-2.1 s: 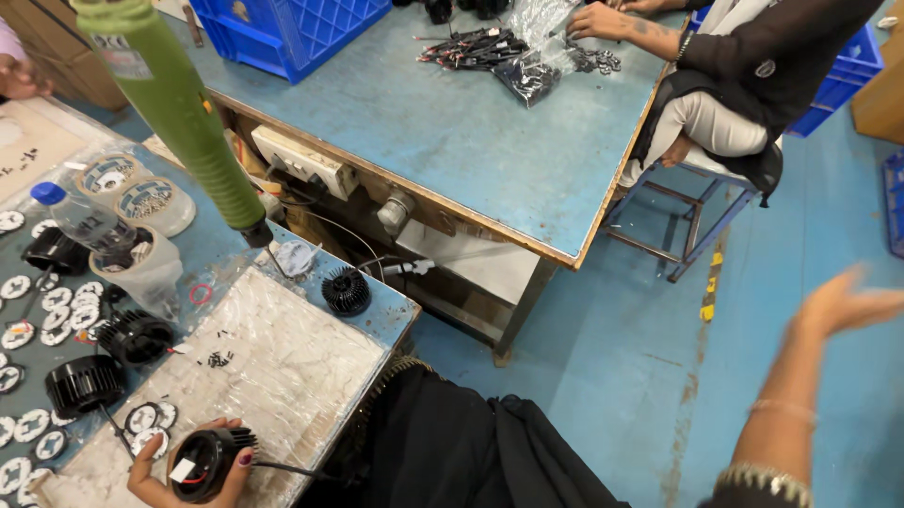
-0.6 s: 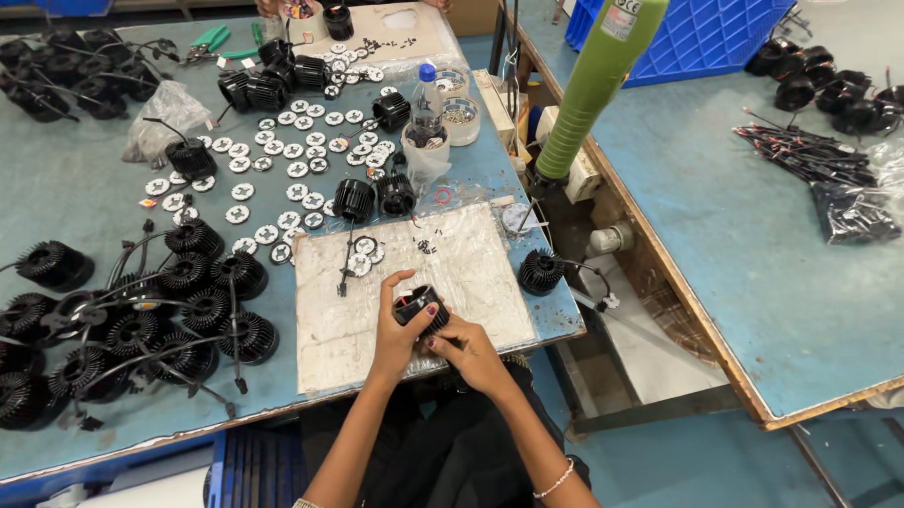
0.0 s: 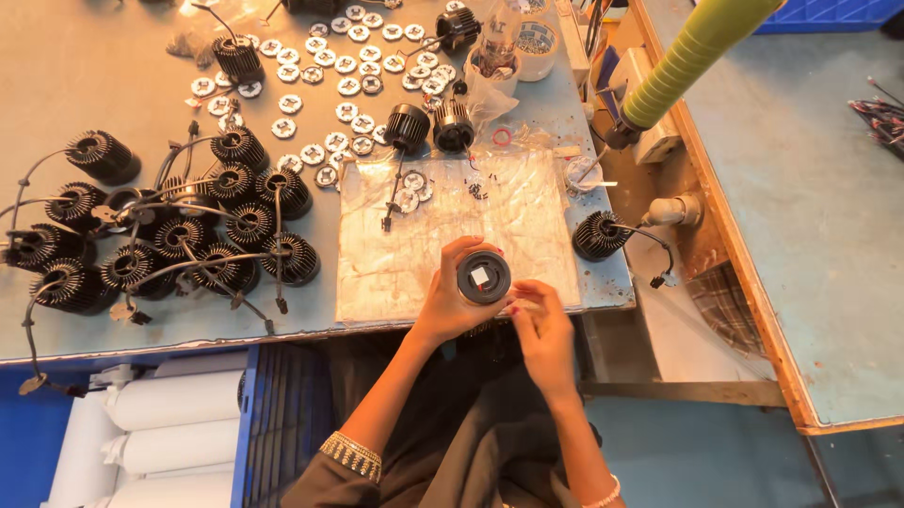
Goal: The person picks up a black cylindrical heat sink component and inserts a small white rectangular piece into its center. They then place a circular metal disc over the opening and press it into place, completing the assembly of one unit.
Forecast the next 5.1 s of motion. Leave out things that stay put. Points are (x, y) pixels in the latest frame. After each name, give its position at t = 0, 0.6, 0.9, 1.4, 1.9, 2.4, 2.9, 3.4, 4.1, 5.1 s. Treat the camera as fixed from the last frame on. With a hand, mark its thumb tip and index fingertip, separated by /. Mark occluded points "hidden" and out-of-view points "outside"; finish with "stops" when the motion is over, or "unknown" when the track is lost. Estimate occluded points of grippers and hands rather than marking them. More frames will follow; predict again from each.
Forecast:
black cylindrical heat sink with cable: (483, 278) (492, 301) (487, 303) (481, 301) (481, 300) (482, 298) (477, 288) (507, 328) (478, 344) (498, 359)
small white square LED chip: (480, 277) (495, 295) (491, 296) (485, 296) (488, 294) (482, 296) (474, 275) (502, 322) (452, 328) (484, 353)
left hand: (511, 301)/(477, 238) (515, 324)/(488, 268) (499, 334)/(486, 263) (493, 334)/(483, 267) (491, 329)/(476, 298) (479, 305)/(476, 294) (490, 315)/(466, 267) (520, 373)/(486, 296) (490, 384)/(486, 309) (531, 415)/(504, 327)
right hand: (517, 307)/(519, 284) (502, 301)/(498, 288) (502, 302)/(494, 289) (490, 312)/(483, 290) (495, 311)/(490, 292) (493, 303)/(487, 291) (517, 306)/(518, 294) (515, 356)/(514, 328) (504, 378)/(500, 371) (523, 399)/(516, 373)

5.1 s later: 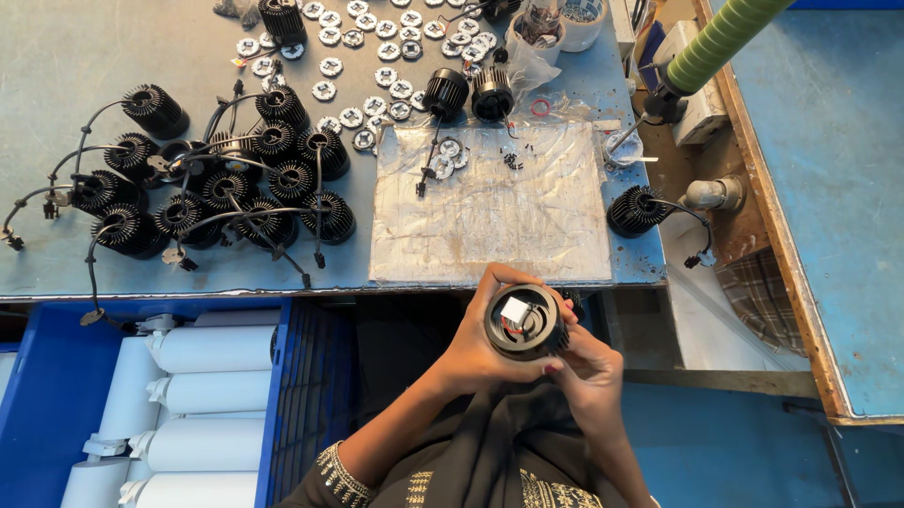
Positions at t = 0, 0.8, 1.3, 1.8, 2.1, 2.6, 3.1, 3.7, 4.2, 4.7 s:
black cylindrical heat sink with cable: (525, 322) (497, 259) (495, 249) (501, 251) stops
small white square LED chip: (514, 310) (503, 250) (504, 238) stops
thin white applicator stick: (643, 158) (643, 158) (643, 158) (643, 158) (643, 158) (643, 150) (646, 135) (646, 147) (657, 162) (652, 147)
left hand: (559, 373)/(535, 287) (516, 291)/(505, 231) (503, 265)/(498, 214) (494, 250)/(491, 218) (496, 248)/(492, 217) (497, 246)/(494, 216) (499, 246)/(496, 215) (498, 250)/(494, 216) stops
right hand: (548, 363)/(541, 339) (551, 277)/(547, 262) (513, 248)/(512, 233) (512, 248)/(520, 223) (678, 173)/(678, 167) (649, 161)/(647, 149) (655, 143)/(654, 139) (661, 138)/(660, 145) (672, 154)/(675, 158) (668, 141)/(670, 141)

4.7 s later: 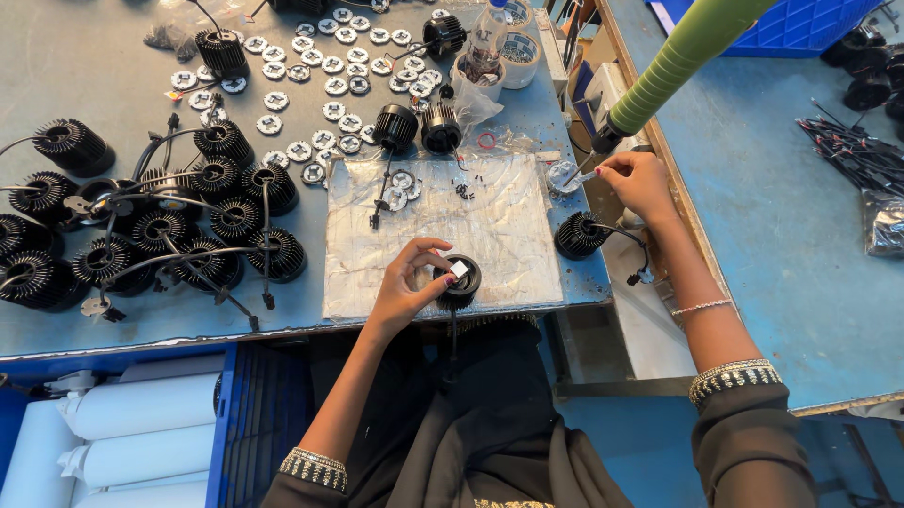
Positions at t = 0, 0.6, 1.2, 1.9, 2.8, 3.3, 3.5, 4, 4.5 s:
thin white applicator stick: (586, 176) (590, 193) (582, 199) (470, 282) (472, 289) (470, 287) (474, 284) (573, 236) (581, 184)
right hand: (600, 170)/(602, 170) (604, 183)/(603, 183) (608, 198)/(601, 195) (488, 301)/(478, 284) (508, 316)/(480, 290) (496, 305)/(481, 287) (504, 302)/(485, 285) (593, 239)/(584, 228) (600, 183)/(591, 175)

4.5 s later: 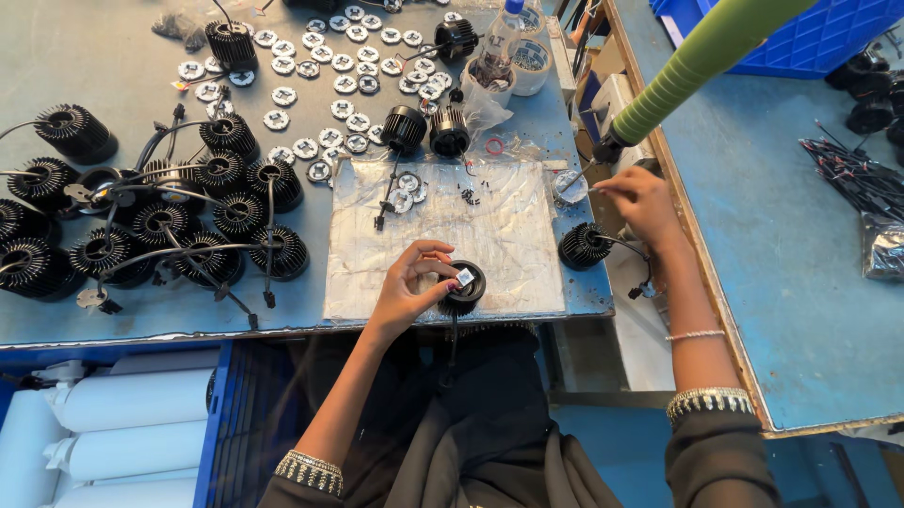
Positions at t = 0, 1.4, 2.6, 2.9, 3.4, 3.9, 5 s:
left hand: (452, 288)/(449, 251) (454, 288)/(447, 246) (452, 290)/(449, 267) (452, 290)/(447, 263) (453, 288)/(447, 258) (456, 290)/(457, 280) (453, 289)/(452, 275)
right hand: (606, 192)/(597, 184) (578, 311)/(574, 281) (511, 299)/(520, 298) (477, 284)/(473, 274) (479, 279)/(480, 284) (478, 272)/(484, 275) (471, 272)/(476, 271)

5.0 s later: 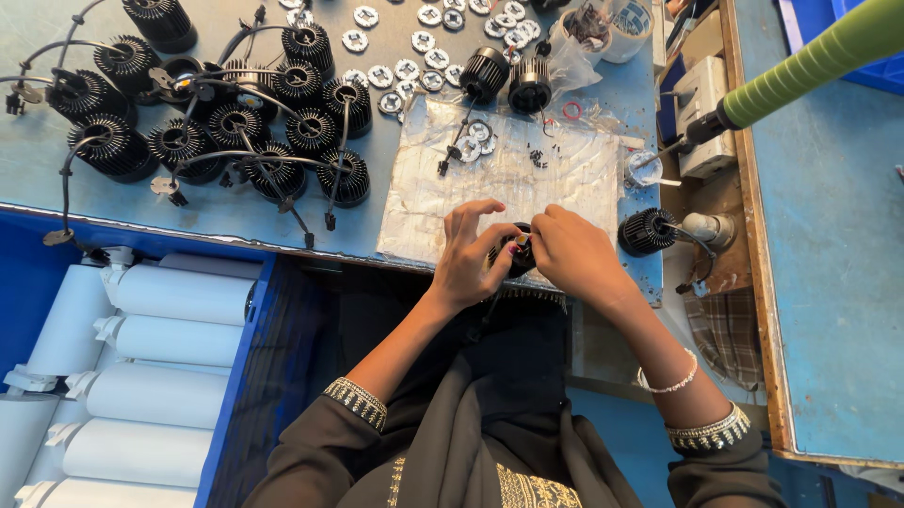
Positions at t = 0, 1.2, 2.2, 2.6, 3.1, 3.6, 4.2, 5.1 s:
black cylindrical heat sink with cable: (517, 250) (517, 250) (518, 242) (518, 241) (548, 292) (549, 324) (557, 334) (511, 279)
small white square LED chip: (521, 240) (523, 242) (520, 239) (517, 236) (547, 294) (559, 327) (569, 340) (510, 277)
left hand: (512, 249)/(514, 235) (510, 255)/(516, 235) (532, 270)/(510, 242) (535, 268)/(511, 238) (581, 348)/(549, 292) (586, 390)/(547, 329) (595, 416)/(557, 346) (523, 312)/(506, 278)
right hand: (533, 237)/(537, 236) (538, 237)/(541, 242) (538, 236)/(553, 236) (529, 287)/(527, 272) (546, 332)/(550, 299) (550, 369)/(540, 351) (555, 369)/(551, 341) (538, 305)/(541, 286)

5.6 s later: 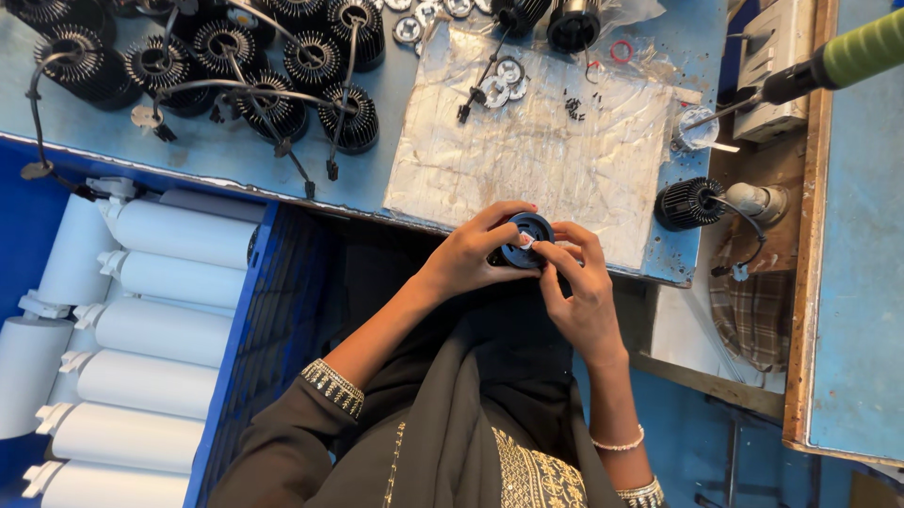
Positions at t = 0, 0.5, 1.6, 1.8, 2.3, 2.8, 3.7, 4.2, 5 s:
left hand: (532, 272)/(517, 242) (536, 268)/(519, 241) (533, 274)/(531, 242) (535, 271)/(529, 240) (536, 266)/(525, 236) (536, 266)/(527, 234) (538, 266)/(523, 237) (536, 273)/(533, 231) (524, 274)/(524, 241)

